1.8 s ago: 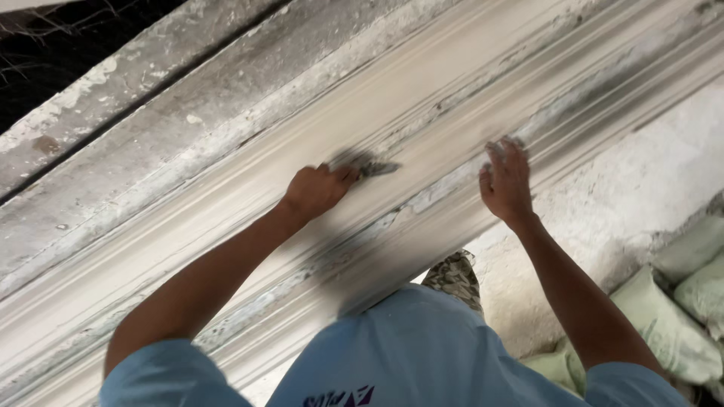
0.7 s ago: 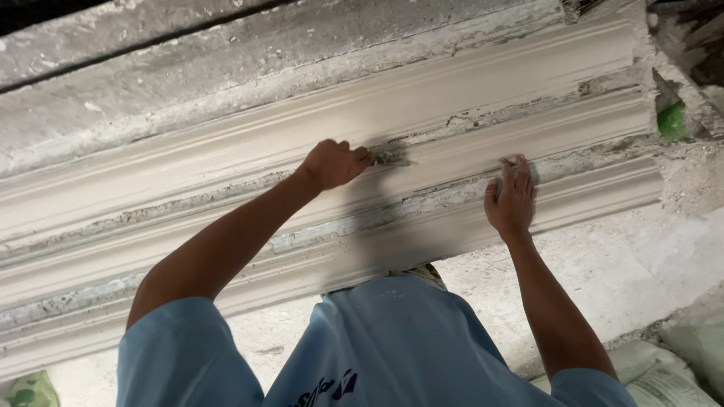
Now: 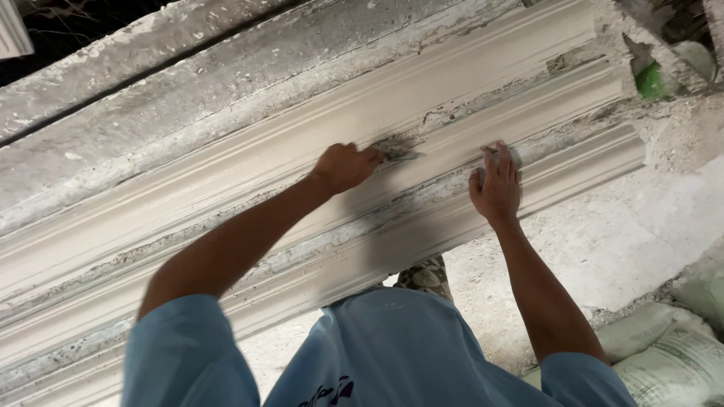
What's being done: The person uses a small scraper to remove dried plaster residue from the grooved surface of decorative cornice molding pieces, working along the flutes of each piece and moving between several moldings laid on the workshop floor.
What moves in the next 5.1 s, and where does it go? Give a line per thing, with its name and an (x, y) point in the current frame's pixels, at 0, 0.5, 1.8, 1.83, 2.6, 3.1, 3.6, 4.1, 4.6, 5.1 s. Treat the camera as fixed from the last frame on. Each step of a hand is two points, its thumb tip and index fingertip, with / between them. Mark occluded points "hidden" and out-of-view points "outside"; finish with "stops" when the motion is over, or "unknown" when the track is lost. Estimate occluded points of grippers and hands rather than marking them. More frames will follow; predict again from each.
small metal scraper with dark handle: (388, 155) (470, 115) (588, 54) (576, 56) (338, 305) outside outside outside outside outside
left hand: (364, 167)/(374, 155) (452, 124)/(460, 115) (571, 63)/(584, 46) (564, 72)/(570, 58) (352, 318)/(339, 312) outside outside outside outside outside
right hand: (475, 168)/(483, 145) (474, 172)/(480, 146) (571, 123)/(587, 99) (572, 123)/(587, 100) (365, 236)/(351, 234) (256, 365)/(248, 368) (140, 380)/(135, 383) (18, 367)/(17, 368) outside outside

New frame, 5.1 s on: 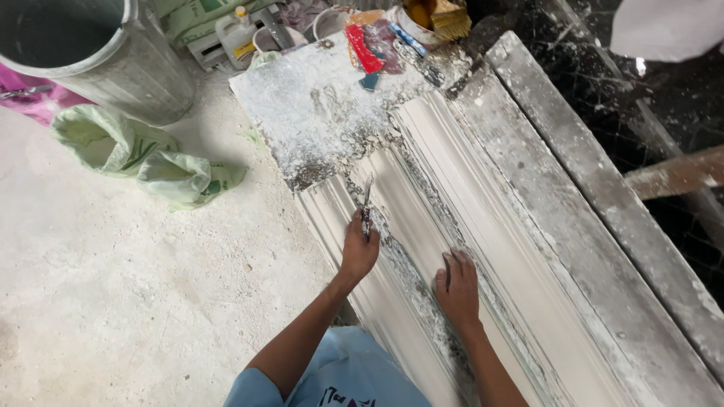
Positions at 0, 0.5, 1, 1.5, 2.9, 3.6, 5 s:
small metal scraper with dark handle: (366, 209) (371, 216) (387, 216) (393, 214) (384, 199) (373, 187) (378, 224)
left hand: (374, 226)/(358, 205) (379, 238)/(363, 216) (401, 255)/(380, 225) (410, 251)/(387, 227) (403, 233)/(381, 211) (391, 210)/(371, 190) (360, 230)/(370, 215)
right hand: (442, 271)/(447, 254) (401, 223)/(399, 214) (385, 213)/(395, 227) (393, 210)/(405, 223) (384, 195)/(395, 210) (374, 181)/(384, 195) (449, 371)/(472, 361)

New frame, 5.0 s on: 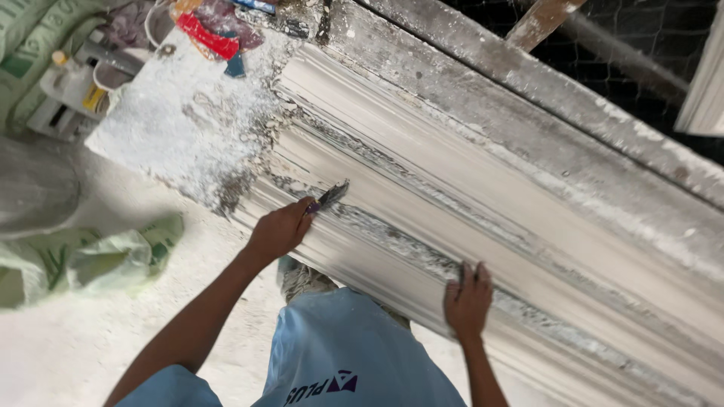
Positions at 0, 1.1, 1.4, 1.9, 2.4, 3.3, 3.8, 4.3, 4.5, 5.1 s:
small metal scraper with dark handle: (326, 200) (293, 169) (288, 168) (301, 172) (291, 166) (321, 185) (314, 180) (332, 190) (322, 184) (330, 189)
left hand: (313, 215)/(313, 196) (263, 178)/(277, 174) (267, 174)/(280, 174) (274, 176)/(288, 172) (271, 180)/(286, 177) (291, 188)/(302, 185) (293, 195)/(309, 192) (304, 194)/(315, 192) (302, 194)/(316, 191) (313, 198)/(325, 198)
right hand: (453, 281)/(466, 263) (429, 264)/(454, 255) (429, 263)/(452, 255) (428, 262)/(452, 255) (428, 265)/(451, 257) (428, 267)/(450, 257) (425, 265)/(447, 257) stops

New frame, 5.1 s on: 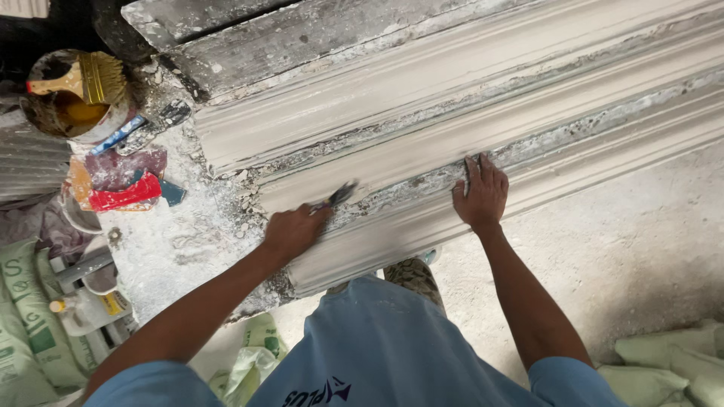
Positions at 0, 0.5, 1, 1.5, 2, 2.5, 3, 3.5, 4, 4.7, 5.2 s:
small metal scraper with dark handle: (335, 199) (351, 194) (346, 195) (354, 192) (346, 194) (379, 175) (404, 167) (426, 158) (459, 147) (522, 126) (539, 118)
left hand: (332, 219)/(339, 209) (330, 220)/(337, 208) (342, 222)/(350, 205) (340, 218)/(346, 206) (336, 221)/(342, 204) (364, 201)/(372, 186) (398, 195)/(395, 180) (416, 183)/(416, 169) (448, 173)/(450, 160) (516, 147)/(511, 144) (527, 140)/(525, 136)
right hand: (461, 180)/(469, 154) (461, 182)/(468, 156) (460, 182)/(468, 157) (458, 182)/(466, 158) (458, 184)/(465, 165) (479, 189)/(479, 171) (587, 133)/(594, 114) (579, 138)/(585, 120) (578, 139)/(583, 122) (578, 138)/(581, 124) (576, 141)/(578, 128)

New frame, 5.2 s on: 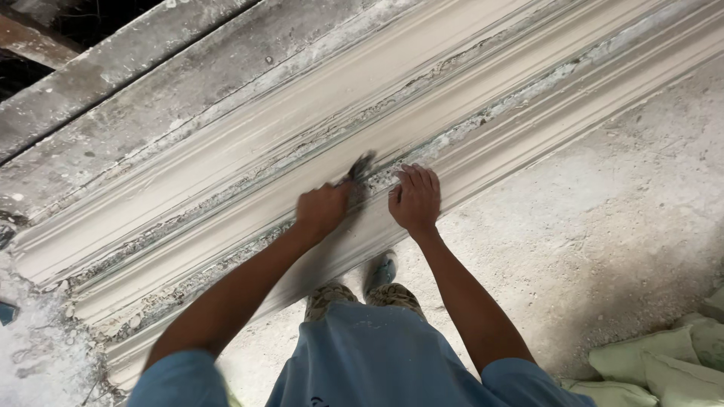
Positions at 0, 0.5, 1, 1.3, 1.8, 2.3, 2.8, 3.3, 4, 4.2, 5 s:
small metal scraper with dark handle: (355, 171) (368, 160) (428, 128) (450, 121) (422, 138) (480, 105) (511, 89) (548, 72) (583, 51) (598, 39) (646, 16)
left hand: (345, 195)/(350, 190) (359, 181)/(363, 174) (415, 148)/(414, 148) (437, 141)/(438, 140) (412, 162)/(414, 150) (474, 127)/(471, 118) (503, 113)/(501, 103) (535, 101)/(538, 88) (573, 73)/(573, 65) (593, 64)/(587, 58) (632, 42)/(629, 33)
right hand: (399, 186)/(398, 173) (396, 185)/(396, 170) (466, 174)/(460, 172) (541, 149)/(533, 141) (601, 120)/(592, 114) (648, 34)/(648, 14) (635, 38)/(647, 9) (643, 30)/(649, 6) outside outside outside

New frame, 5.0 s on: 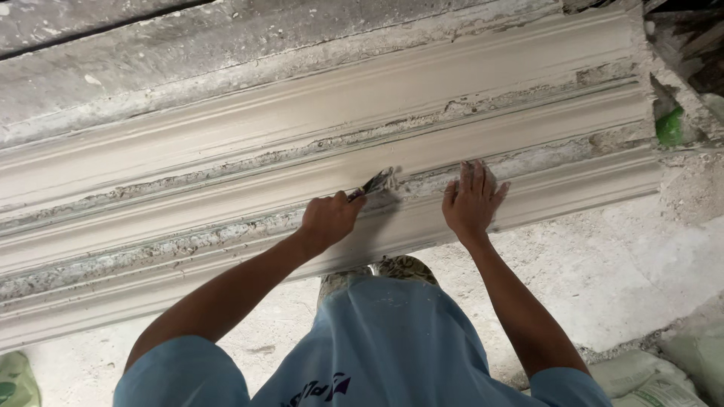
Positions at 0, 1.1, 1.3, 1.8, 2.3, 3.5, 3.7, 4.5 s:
small metal scraper with dark handle: (370, 187) (394, 201) (381, 204) (344, 234) (267, 319) (224, 309) (197, 346) (171, 403)
left hand: (344, 210)/(353, 197) (375, 228)/(385, 208) (370, 223)/(364, 197) (341, 258)/(337, 246) (272, 321)/(274, 314) (226, 309)/(226, 303) (204, 358)/(199, 343) (172, 404)/(176, 394)
right hand: (453, 183)/(466, 164) (453, 183)/(464, 167) (454, 185)/(465, 169) (442, 183)/(445, 165) (333, 235)/(333, 210) (300, 253)/(306, 206) (297, 251)/(297, 210) (139, 371)/(137, 361)

